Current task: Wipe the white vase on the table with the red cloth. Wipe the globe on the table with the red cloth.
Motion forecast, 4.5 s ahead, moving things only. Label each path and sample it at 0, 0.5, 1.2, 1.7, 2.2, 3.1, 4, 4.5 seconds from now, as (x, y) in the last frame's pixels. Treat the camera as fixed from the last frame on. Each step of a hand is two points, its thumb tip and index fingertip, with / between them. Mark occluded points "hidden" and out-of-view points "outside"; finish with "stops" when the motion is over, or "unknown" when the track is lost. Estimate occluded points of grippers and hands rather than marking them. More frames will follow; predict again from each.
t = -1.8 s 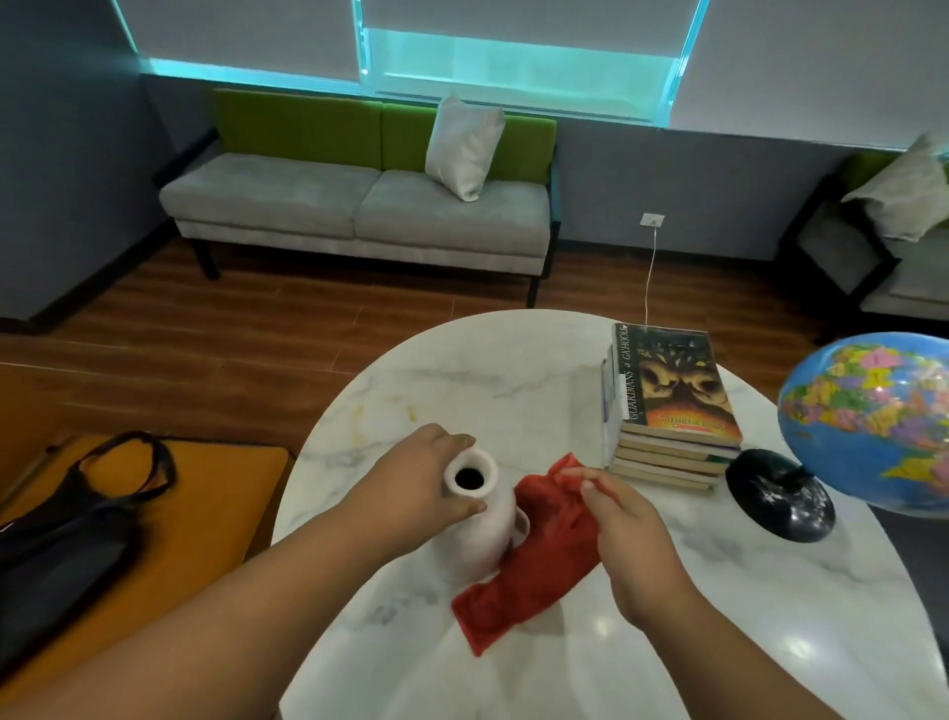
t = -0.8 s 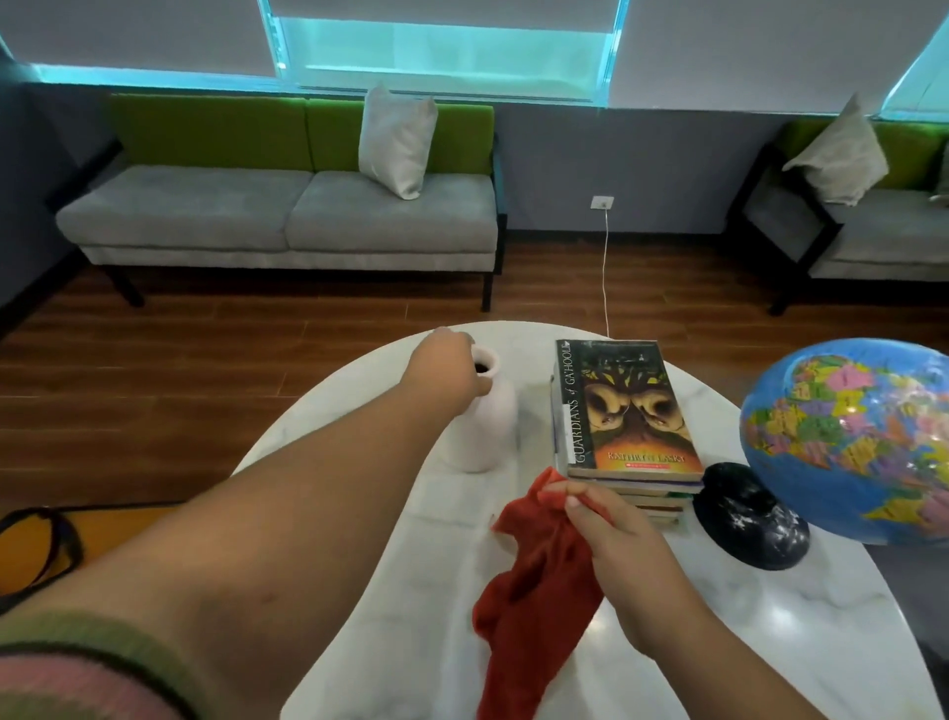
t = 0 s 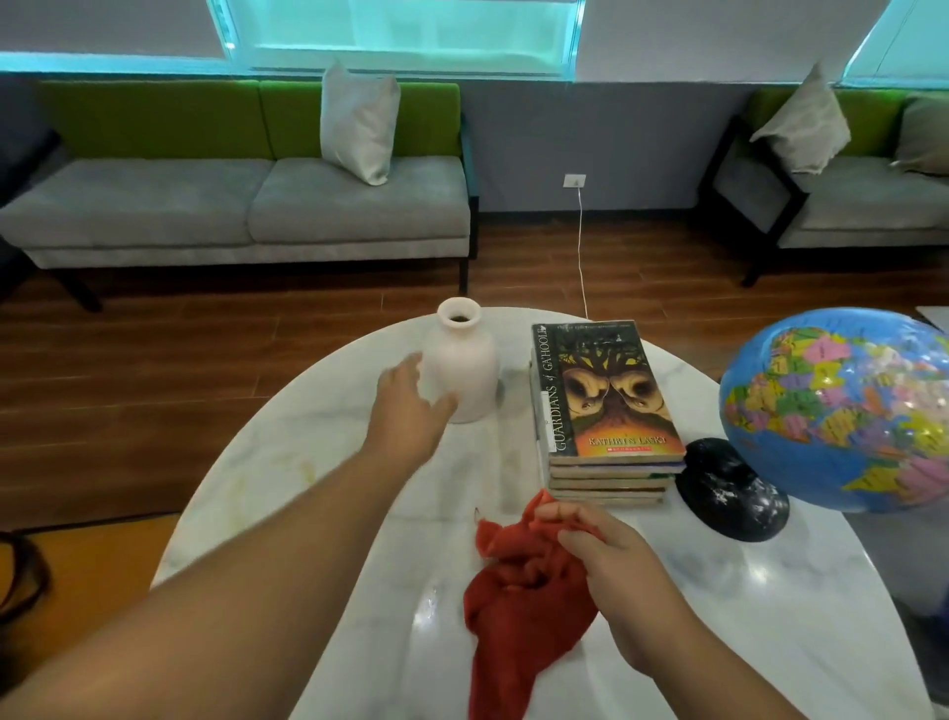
red cloth: (528, 606) (623, 669) outside outside outside outside (935, 677) outside
globe on black stand: (838, 411) (838, 411) (835, 411) (853, 453) (825, 542) (696, 631) (701, 643) (685, 628)
left hand: (459, 390)/(423, 354) (452, 562)/(465, 550) (828, 619)/(857, 611) (920, 606)/outside (932, 588)/outside (734, 686)/(759, 695) (786, 706)/(732, 659) (761, 693)/(710, 666)
right hand: (563, 538)/(535, 520) (665, 555)/(643, 533) outside outside outside outside outside/(890, 693) (901, 668)/(884, 607)

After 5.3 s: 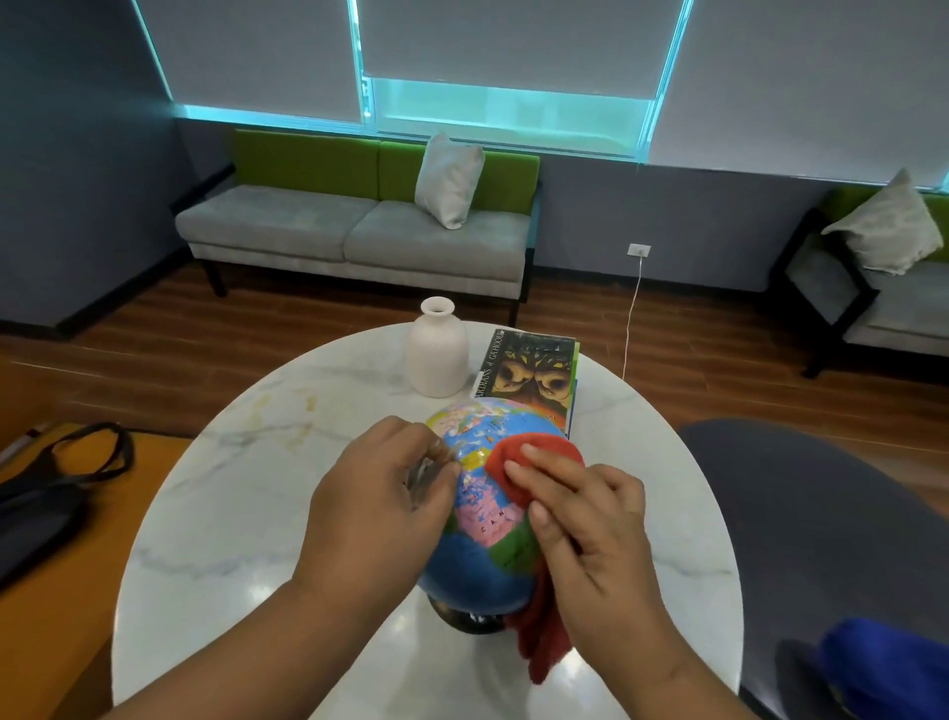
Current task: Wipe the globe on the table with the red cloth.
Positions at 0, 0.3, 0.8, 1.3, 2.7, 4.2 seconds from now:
red cloth: (540, 572) (547, 600) (562, 589) (568, 582) (548, 600) (586, 561)
left hand: (453, 468)/(446, 462) (454, 469)/(446, 465) (454, 464)/(447, 463) (459, 467)/(453, 462) (454, 468)/(461, 453) (455, 469)/(467, 452)
right hand: (539, 497)/(510, 455) (547, 481)/(519, 442) (557, 456)/(529, 424) (570, 450)/(545, 419) (552, 453)/(508, 435) (560, 445)/(522, 416)

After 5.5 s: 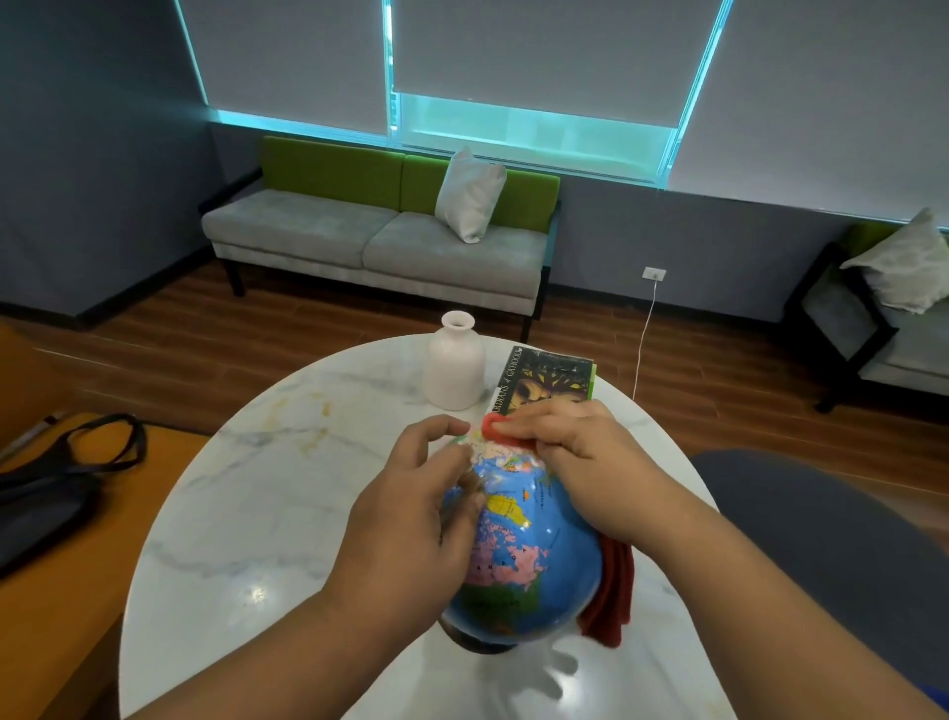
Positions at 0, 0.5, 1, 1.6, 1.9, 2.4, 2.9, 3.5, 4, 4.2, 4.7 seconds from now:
red cloth: (612, 572) (612, 558) (597, 590) (595, 592) (595, 584) (575, 613) (567, 617) (560, 634) (550, 641) (547, 657) (565, 618)
left hand: (483, 486)/(486, 475) (482, 490)/(481, 483) (477, 485)/(480, 474) (482, 489)/(476, 494) (476, 485)/(471, 493) (469, 478)/(465, 477) (469, 478)/(464, 473) (462, 484)/(471, 458) (452, 484)/(471, 455) (448, 487)/(469, 454) (451, 489)/(467, 479)
right hand: (540, 435)/(487, 428) (544, 432)/(491, 425) (531, 466)/(476, 457) (537, 459)/(480, 462) (535, 453)/(482, 463) (553, 480)/(495, 459) (550, 480)/(500, 453) (530, 507)/(482, 494) (532, 498)/(487, 477) (509, 545)/(465, 550) (570, 476)/(519, 454)

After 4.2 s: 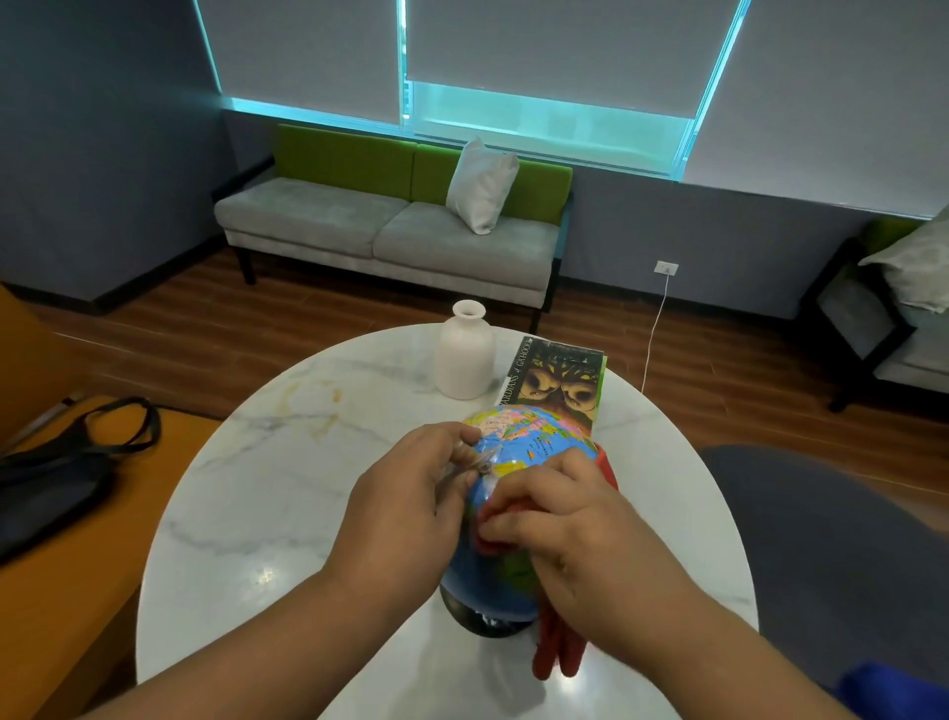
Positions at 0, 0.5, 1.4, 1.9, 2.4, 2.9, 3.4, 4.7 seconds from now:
red cloth: (558, 638) (575, 602) (594, 603) (605, 559) (620, 510) (593, 463) (646, 431) (593, 461)
left hand: (461, 472)/(483, 440) (463, 474)/(480, 464) (484, 469)/(490, 470) (495, 476)/(511, 462) (500, 477)/(485, 434) (591, 408)/(593, 399) (476, 431)/(481, 402) (488, 480)/(487, 449)
right hand: (521, 529)/(477, 533) (583, 463)/(532, 441) (558, 441)/(519, 423) (505, 434)/(464, 439) (606, 393)/(565, 386) (729, 350)/(683, 318) (624, 427)/(634, 369) (569, 412)/(549, 390)

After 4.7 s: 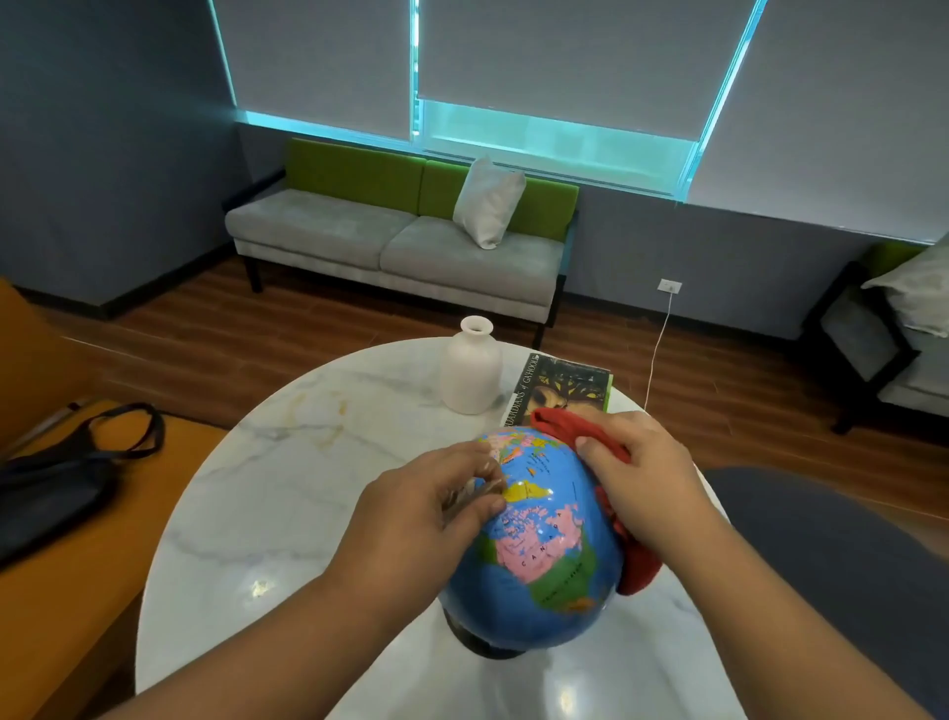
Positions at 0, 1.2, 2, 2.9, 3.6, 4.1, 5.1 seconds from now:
red cloth: (602, 482) (556, 530) (634, 521) (576, 639) (580, 495) (586, 440) (615, 586)
left hand: (498, 500)/(498, 469) (502, 474)/(502, 448) (513, 487)/(507, 491) (489, 459)/(483, 460) (495, 465)/(490, 472) (508, 482)/(500, 494) (498, 471)/(487, 451)
right hand: (578, 433)/(559, 410) (564, 575)/(537, 514) (624, 520)/(625, 471) (583, 645)/(550, 622) (564, 544)/(546, 473) (588, 460)/(559, 428) (622, 531)/(623, 493)

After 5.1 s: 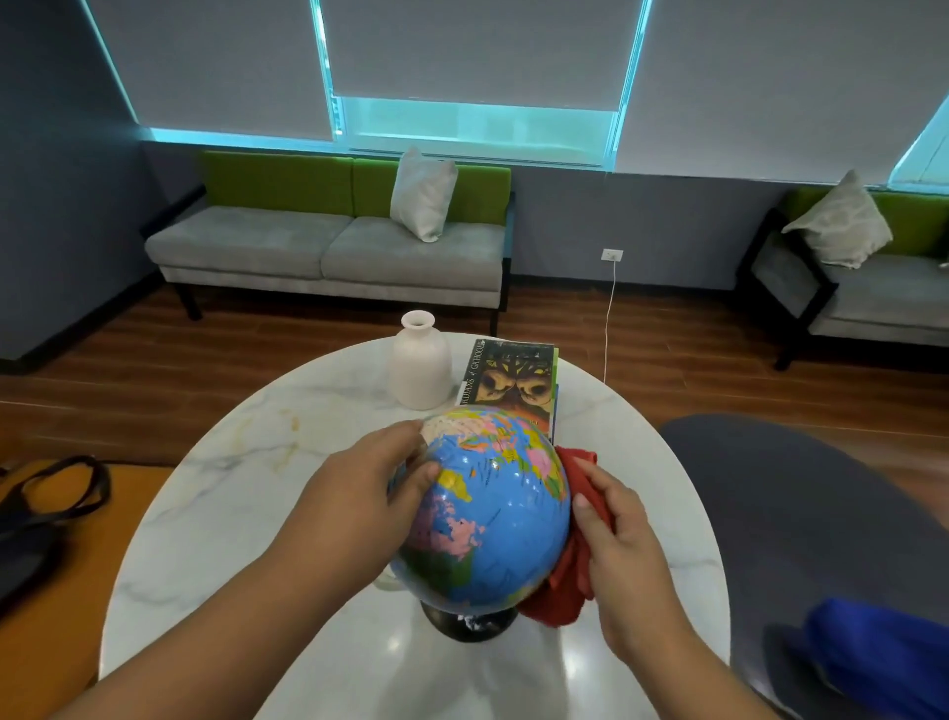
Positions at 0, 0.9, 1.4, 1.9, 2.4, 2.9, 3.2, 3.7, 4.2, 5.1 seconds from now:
red cloth: (571, 549) (511, 559) (570, 629) (532, 716) (467, 653) (467, 606) (471, 608) (474, 621) (449, 630) (457, 606)
globe on black stand: (479, 511) (487, 507) (490, 511) (493, 497) (447, 468) (458, 477) (461, 477) (454, 469) (441, 459) (449, 461)
left hand: (438, 460)/(427, 442) (435, 460)/(424, 469) (349, 567)/(368, 552) (395, 553)/(386, 580) (364, 541)/(369, 558) (367, 540)/(368, 562) (369, 540)/(370, 561) stops
right hand: (572, 496)/(569, 460) (479, 597)/(435, 597) (568, 630)/(541, 598) (542, 662)/(522, 622) (465, 630)/(456, 589) (472, 612)/(457, 574) (471, 622)/(457, 590) (476, 633)/(459, 595) (463, 656)/(436, 613) (464, 637)/(451, 589)

